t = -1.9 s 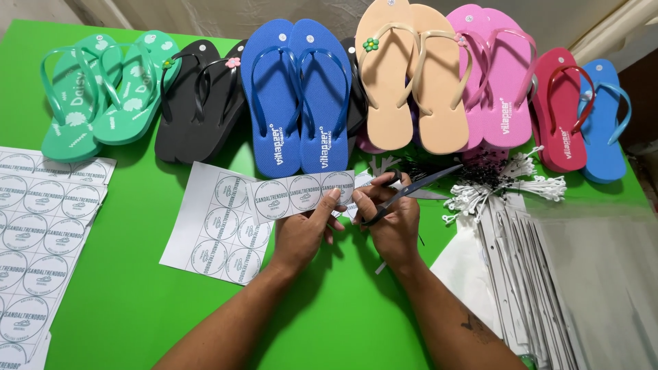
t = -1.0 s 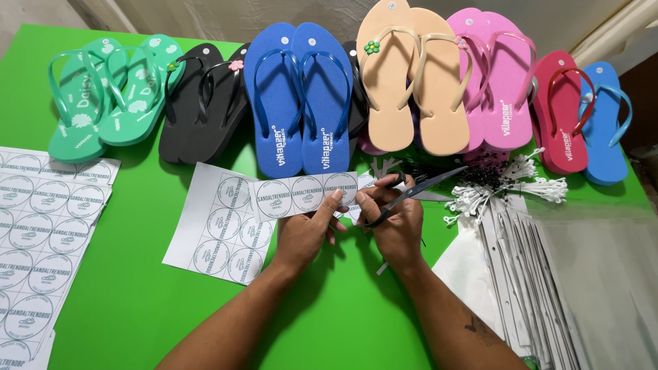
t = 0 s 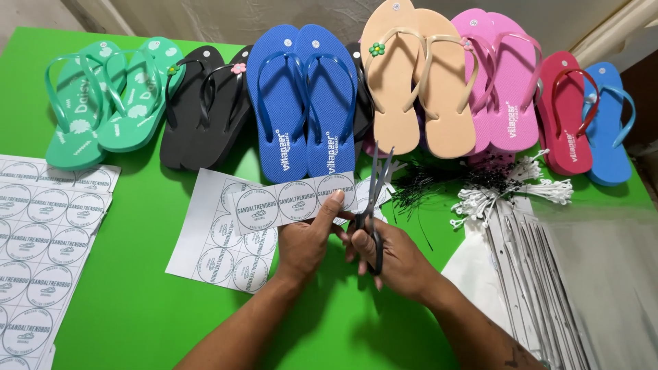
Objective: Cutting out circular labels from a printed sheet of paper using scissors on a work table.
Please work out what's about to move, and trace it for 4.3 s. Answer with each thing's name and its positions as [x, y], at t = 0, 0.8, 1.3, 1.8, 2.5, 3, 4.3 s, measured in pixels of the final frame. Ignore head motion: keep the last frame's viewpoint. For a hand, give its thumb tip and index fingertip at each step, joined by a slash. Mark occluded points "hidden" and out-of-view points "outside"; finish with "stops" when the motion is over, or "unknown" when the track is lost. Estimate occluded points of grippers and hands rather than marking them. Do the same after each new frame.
black-handled scissors: [370, 209] [369, 242] [366, 241] [366, 241] [366, 240] [365, 240] [435, 199]
paper strip of round labels: [296, 201] [300, 208] [296, 208] [296, 208] [296, 208] [296, 208] [323, 193]
left hand: [343, 199]/[340, 203] [346, 204]/[354, 206] [344, 205]/[350, 203] [344, 204]/[350, 204] [342, 204]/[348, 201] [342, 202]/[347, 201] [339, 199]/[336, 197]
right hand: [352, 224]/[345, 242] [361, 270]/[365, 286] [356, 270]/[365, 289] [355, 271]/[367, 289] [352, 270]/[368, 287] [351, 269]/[368, 287] [431, 212]/[386, 221]

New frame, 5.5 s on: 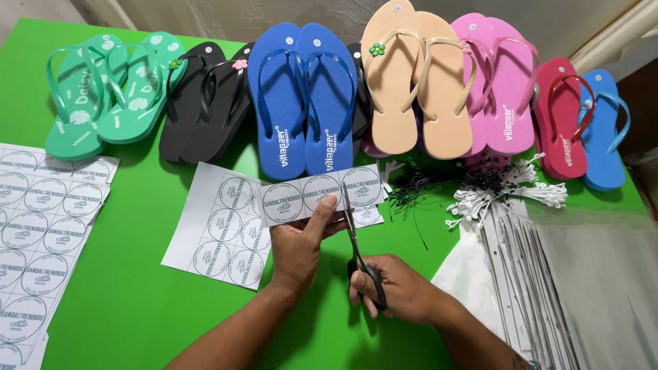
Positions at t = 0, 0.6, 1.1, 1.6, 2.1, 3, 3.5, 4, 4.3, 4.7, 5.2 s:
left hand: [333, 201]/[331, 192] [334, 202]/[333, 194] [334, 202]/[332, 193] [332, 201]/[332, 192] [331, 201]/[333, 193] [330, 198]/[337, 196] stops
right hand: [352, 275]/[355, 302] [350, 274]/[355, 301] [349, 274]/[356, 300] [345, 273]/[356, 298] [341, 273]/[357, 294] [338, 277]/[356, 293] stops

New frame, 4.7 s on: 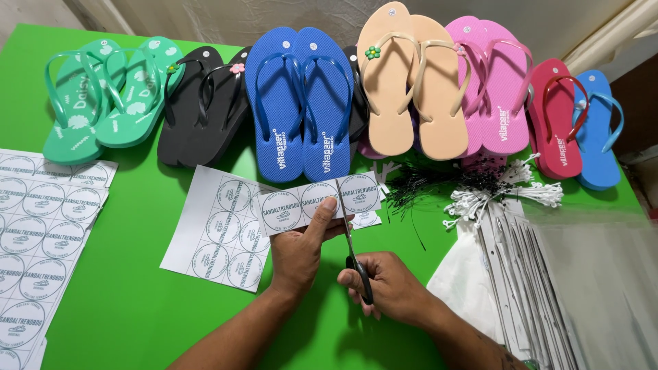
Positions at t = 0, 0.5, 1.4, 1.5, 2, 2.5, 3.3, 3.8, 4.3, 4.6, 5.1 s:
black-handled scissors: [350, 243] [349, 243] [442, 218] [435, 208] [420, 202] [420, 197] [434, 192] [403, 200] [399, 217] [365, 238] [359, 243]
paper strip of round labels: [318, 202] [320, 205] [326, 213] [329, 219] [251, 215] [303, 210] [369, 299] stops
single square-cut round label: hidden hidden [370, 217] [376, 224] [373, 217] [375, 215] [396, 196] [364, 212] [334, 197] stops
left hand: [334, 205]/[339, 200] [337, 207]/[339, 200] [355, 214]/[350, 209] [363, 223]/[356, 220] [269, 185]/[301, 197] [326, 200]/[329, 208] [360, 232]/[314, 259] [363, 221]/[358, 219] [341, 205]/[335, 213] [333, 201]/[327, 212] [336, 203]/[324, 213]
right hand: [337, 275]/[355, 290] [336, 273]/[353, 290] [383, 223]/[402, 203] [382, 218]/[407, 203] [384, 215]/[409, 208] [383, 213]/[410, 206] [398, 204]/[421, 201] [375, 217]/[398, 207] [372, 235]/[358, 235] [358, 265]/[348, 287] [349, 270]/[353, 301]

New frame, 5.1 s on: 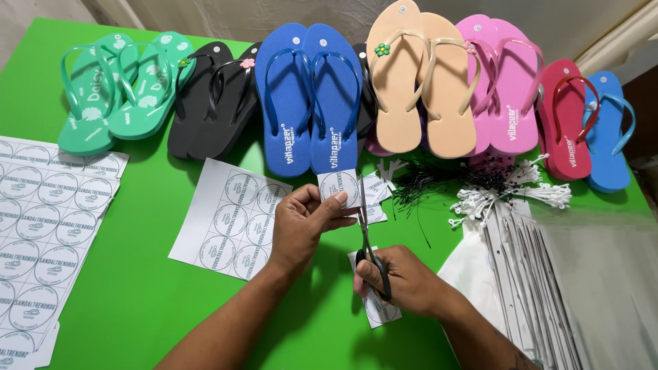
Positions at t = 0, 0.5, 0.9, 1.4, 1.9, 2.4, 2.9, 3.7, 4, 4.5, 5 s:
black-handled scissors: [365, 238] [364, 238] [364, 236] [364, 236] [364, 235] [358, 240] [357, 240] [358, 239] [360, 238] [372, 229] [427, 212]
single square-cut round label: [338, 189] [338, 190] [335, 188] [334, 187] [334, 187] [326, 193] [325, 194] [328, 195] [331, 197] [331, 197] [353, 209]
left hand: [343, 197]/[331, 207] [342, 196]/[331, 206] [341, 195]/[331, 205] [340, 194]/[328, 205] [339, 194]/[328, 203] [334, 188]/[334, 194] [334, 189]/[333, 195] [337, 192]/[333, 202] [340, 193]/[324, 215] [340, 194]/[337, 202] [362, 210]/[354, 231]
right hand: [356, 264]/[358, 295] [356, 264]/[359, 296] [353, 262]/[361, 295] [352, 261]/[363, 294] [351, 261]/[365, 295] [344, 270]/[363, 300] [344, 271]/[362, 300] [344, 268]/[363, 299] [346, 266]/[360, 297] [357, 248]/[362, 286] [368, 239]/[394, 218]

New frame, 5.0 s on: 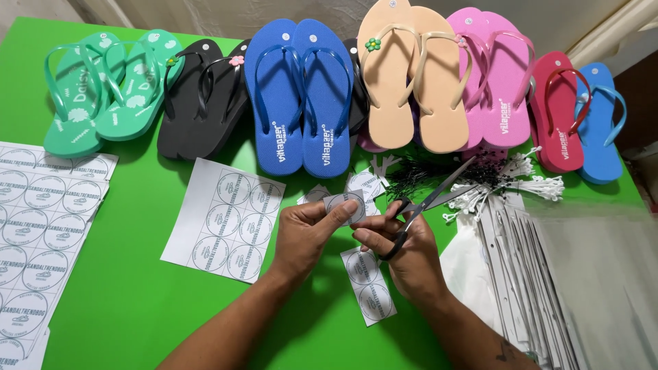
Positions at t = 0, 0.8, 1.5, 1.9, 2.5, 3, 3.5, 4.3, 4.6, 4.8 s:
black-handled scissors: [419, 208] [429, 211] [428, 207] [426, 206] [427, 202] [427, 202] [429, 201] [434, 202] [432, 197] [430, 199]
paper strip of round labels: [368, 286] [368, 286] [368, 286] [368, 286] [368, 286] [368, 286] [368, 286] [361, 215] [357, 202] [352, 203]
single square-cut round label: [344, 207] [356, 216] [332, 208] [325, 208] [330, 196] stops
left hand: [354, 208]/[347, 229] [345, 204]/[343, 202] [320, 201]/[313, 212] [312, 204]/[299, 237] [323, 217]/[304, 195] [322, 213]/[304, 193] [366, 251]/[339, 221] [353, 213]/[330, 189] [340, 201]/[315, 181] [344, 202]/[313, 178]
right hand: [361, 236]/[388, 215] [374, 217]/[402, 205] [384, 206]/[407, 200] [382, 206]/[406, 201] [381, 208]/[404, 203] [378, 210]/[401, 204] [384, 205]/[406, 200] [375, 211]/[398, 199] [381, 206]/[401, 199] [379, 207]/[399, 203]

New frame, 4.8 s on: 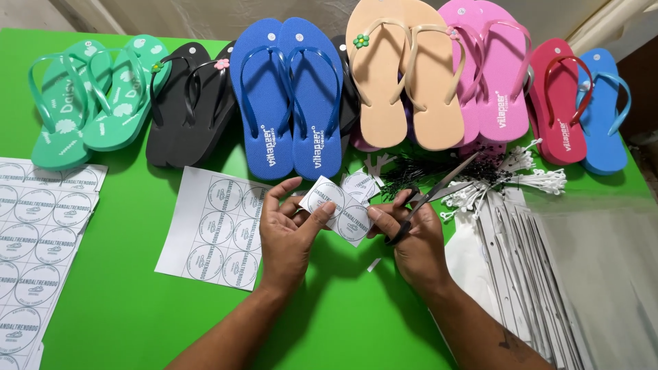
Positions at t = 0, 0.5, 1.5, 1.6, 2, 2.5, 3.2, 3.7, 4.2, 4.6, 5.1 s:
black-handled scissors: [425, 198] [425, 205] [432, 204] [431, 204] [440, 207] [433, 214] [418, 208] [433, 207] [434, 206] [410, 198] [342, 247]
paper strip of round labels: [337, 210] [353, 246] [355, 235] [343, 226] [349, 204] [334, 217] [328, 196] [345, 211] [346, 199] [317, 182] [305, 178]
left hand: [335, 205]/[303, 181] [362, 238]/[359, 235] [360, 228]/[356, 224] [351, 217]/[346, 212] [341, 215]/[342, 211] [360, 223]/[352, 233] [332, 201]/[330, 209] [339, 213]/[336, 213] [343, 207]/[337, 210] [309, 187]/[308, 193] [298, 189]/[298, 182]
right hand: [373, 209]/[393, 203] [369, 216]/[396, 203] [380, 206]/[404, 198] [378, 207]/[402, 198] [390, 204]/[414, 199] [377, 214]/[401, 206] [367, 220]/[388, 207] [379, 210]/[404, 197] [377, 209]/[399, 200] [383, 212]/[361, 214] [347, 286]/[340, 302]

